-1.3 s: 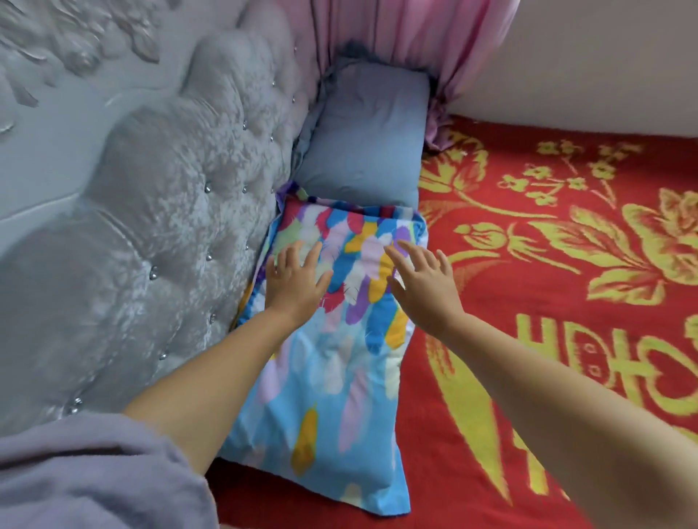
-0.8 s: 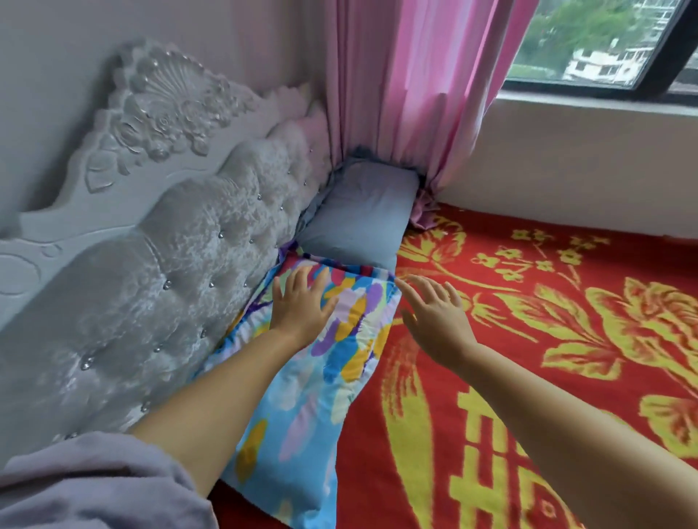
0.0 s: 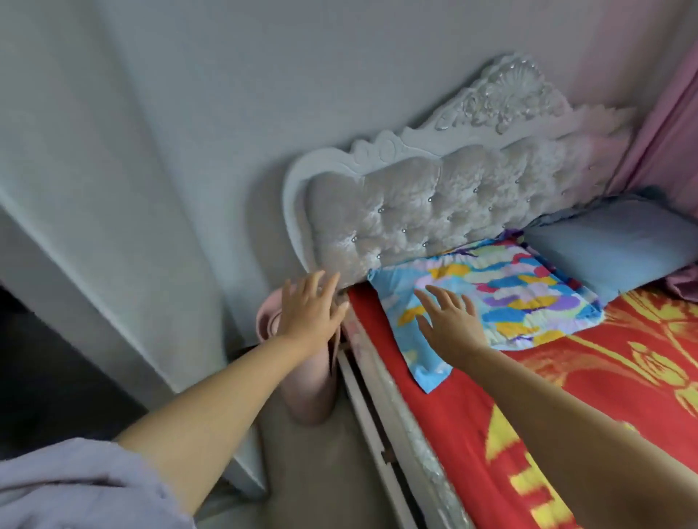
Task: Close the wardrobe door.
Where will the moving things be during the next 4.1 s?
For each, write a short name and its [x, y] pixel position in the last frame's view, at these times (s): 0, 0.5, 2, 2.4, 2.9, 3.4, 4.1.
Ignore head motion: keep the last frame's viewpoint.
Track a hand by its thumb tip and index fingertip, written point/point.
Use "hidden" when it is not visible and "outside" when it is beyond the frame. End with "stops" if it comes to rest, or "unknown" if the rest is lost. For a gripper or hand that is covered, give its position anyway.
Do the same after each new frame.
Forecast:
left hand: [343, 302]/[334, 272] [126, 493]/[95, 447] unknown
right hand: [417, 314]/[415, 287] [236, 432]/[217, 398] outside outside outside outside outside

